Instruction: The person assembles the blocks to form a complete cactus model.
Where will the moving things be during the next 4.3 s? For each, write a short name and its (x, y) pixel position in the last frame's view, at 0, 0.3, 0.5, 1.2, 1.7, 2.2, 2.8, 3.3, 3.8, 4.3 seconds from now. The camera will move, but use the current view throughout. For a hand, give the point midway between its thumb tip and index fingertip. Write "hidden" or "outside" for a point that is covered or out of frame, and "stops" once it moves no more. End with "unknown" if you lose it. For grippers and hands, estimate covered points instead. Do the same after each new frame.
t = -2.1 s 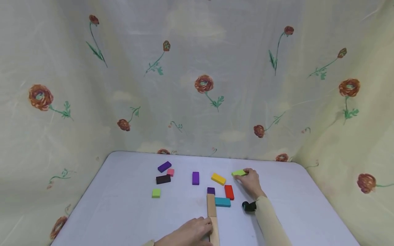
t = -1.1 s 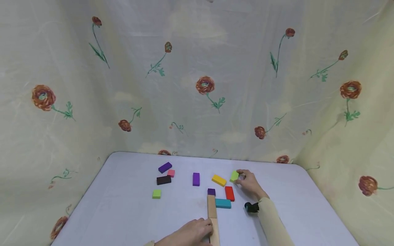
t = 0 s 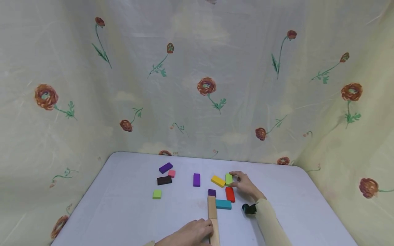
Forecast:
left hand: (218, 235) (218, 235) (218, 235) (218, 234) (218, 234) (218, 234) (218, 235) (219, 234) (220, 193) (220, 176)

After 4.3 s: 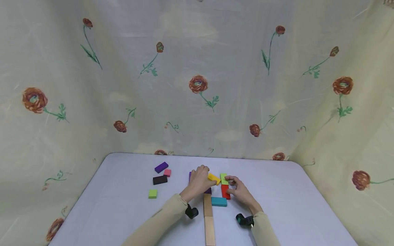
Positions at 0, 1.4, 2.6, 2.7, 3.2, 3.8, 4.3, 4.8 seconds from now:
left hand: (216, 174) (214, 174) (212, 175) (212, 175) (212, 177) (212, 177) (205, 169) (198, 172)

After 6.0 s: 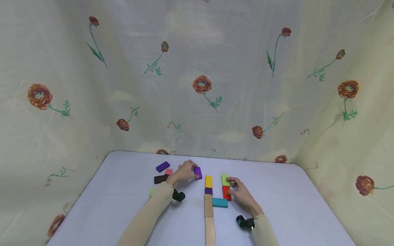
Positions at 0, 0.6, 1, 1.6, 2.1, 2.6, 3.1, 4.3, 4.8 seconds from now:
purple rectangular block: (198, 173) (205, 169) (208, 171) stops
left hand: (202, 168) (209, 166) (212, 167) (212, 167) (212, 168) (211, 167) (202, 166) (175, 168) (176, 168)

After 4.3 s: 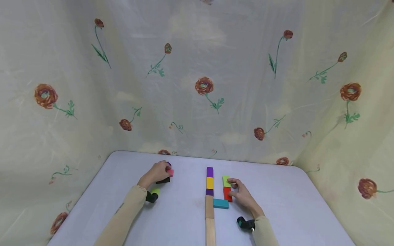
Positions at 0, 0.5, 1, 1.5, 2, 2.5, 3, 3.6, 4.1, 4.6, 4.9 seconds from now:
small pink cube: (171, 173) (172, 173) (174, 172) (175, 172) (183, 170) (196, 166) (201, 164) (207, 163) (210, 164) stops
left hand: (176, 168) (178, 168) (179, 168) (180, 168) (188, 167) (200, 163) (204, 161) (210, 160) stops

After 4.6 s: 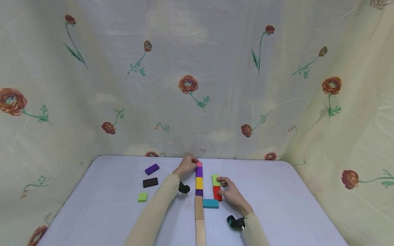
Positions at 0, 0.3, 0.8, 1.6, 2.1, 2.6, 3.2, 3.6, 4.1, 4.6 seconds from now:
dark brown rectangular block: (150, 182) (150, 182) (150, 182) (150, 182) (150, 182) (150, 182) (155, 182) (163, 183) (176, 185) (185, 187)
left hand: (202, 161) (202, 160) (196, 162) (182, 177) (163, 175) (157, 176) (162, 176) (169, 178) (181, 180) (189, 181)

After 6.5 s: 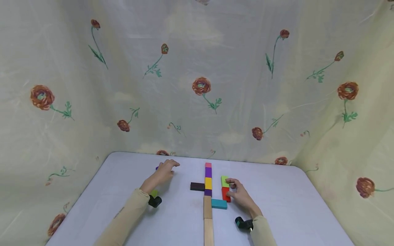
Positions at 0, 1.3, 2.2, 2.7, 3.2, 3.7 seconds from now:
dark purple rectangular block: (158, 168) (167, 169) (175, 170) (182, 172) (188, 174) (190, 176)
left hand: (182, 165) (173, 166) (179, 167) (187, 169) (192, 171) (194, 172)

